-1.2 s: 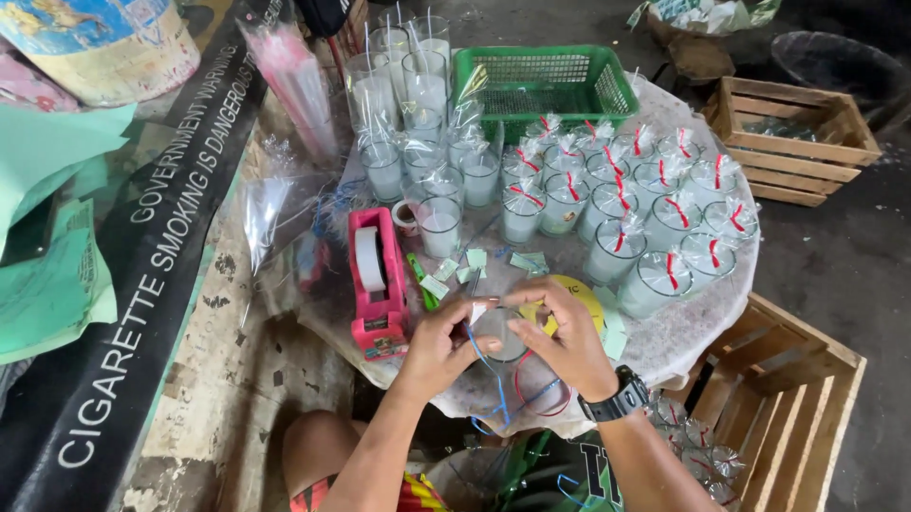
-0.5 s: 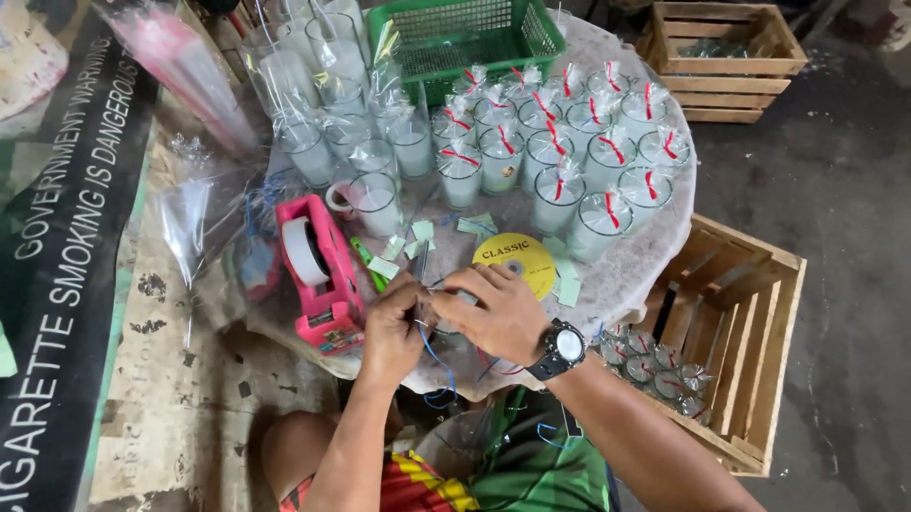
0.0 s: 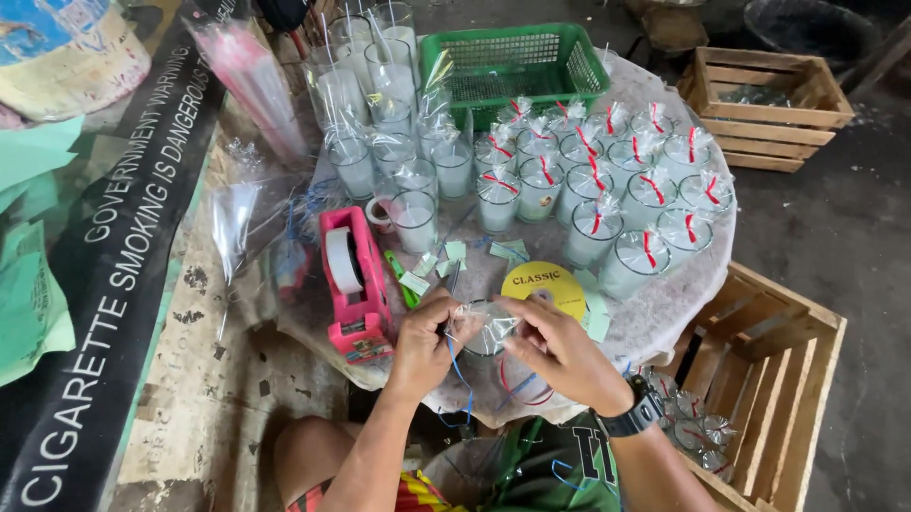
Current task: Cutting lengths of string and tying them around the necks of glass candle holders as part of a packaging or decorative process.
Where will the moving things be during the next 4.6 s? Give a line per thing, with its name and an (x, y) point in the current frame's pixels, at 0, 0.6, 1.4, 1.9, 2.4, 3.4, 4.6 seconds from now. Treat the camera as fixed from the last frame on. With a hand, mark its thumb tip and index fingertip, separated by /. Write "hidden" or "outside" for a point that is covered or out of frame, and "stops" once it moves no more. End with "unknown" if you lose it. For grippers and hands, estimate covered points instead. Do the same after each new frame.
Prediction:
glass candle in clear cellophane wrap: (484, 329) (483, 330) (485, 336) (483, 335) (481, 335) (474, 360) (509, 353)
length of blue string: (457, 364) (458, 353) (473, 347) (464, 331) (472, 344) hidden hidden
left hand: (478, 314)/(462, 330) (482, 317)/(463, 329) (475, 332)/(480, 324) (475, 328)/(472, 326) (474, 320)/(480, 320) (453, 281)/(460, 274) (485, 301)/(483, 311)
right hand: (512, 339)/(499, 301) (497, 333)/(509, 329) (501, 334)/(514, 341) (493, 329)/(487, 310) (488, 327)/(485, 308) (468, 345)/(465, 347) (578, 317)/(554, 322)

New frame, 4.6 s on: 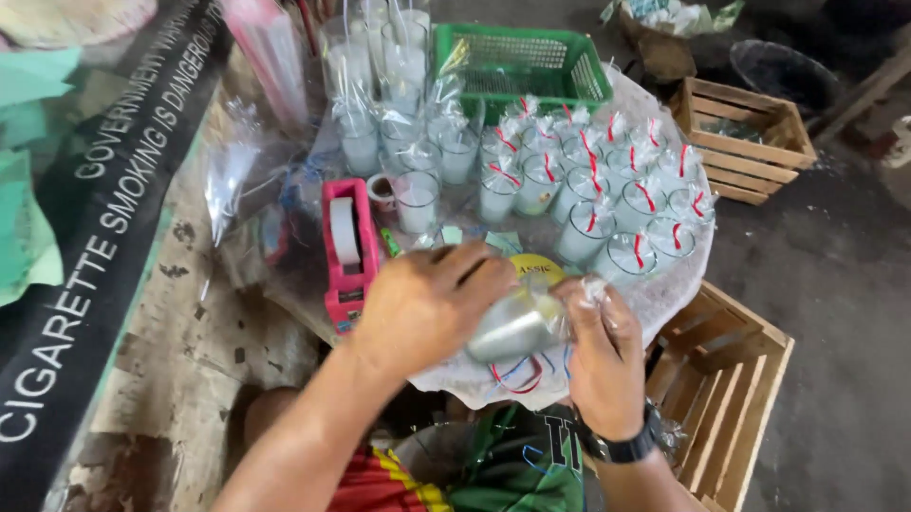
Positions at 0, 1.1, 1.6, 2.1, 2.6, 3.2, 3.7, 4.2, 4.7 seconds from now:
glass candle in clear cellophane wrap: (512, 326) (497, 299) (475, 322) (475, 324) (470, 313) (478, 321) (479, 321) (478, 323) (472, 324)
length of blue string: hidden (474, 334) (468, 310) (471, 340) (471, 332) (471, 288) (477, 294) (482, 300) (484, 319)
left hand: (496, 273)/(495, 281) (466, 336)/(480, 341) (420, 310)/(432, 329) (469, 372)/(464, 381) (457, 343)/(462, 361) (471, 303)/(467, 301) (474, 287)/(469, 284) (475, 297)/(468, 314) (467, 304)/(463, 312)
right hand: (579, 299)/(556, 302) (509, 282)/(496, 288) (491, 296)/(483, 300) (485, 300)/(494, 304) (482, 320)/(469, 318) (484, 301)/(478, 308) (491, 300)/(485, 302) (503, 308)/(495, 298) (511, 339)/(515, 344)

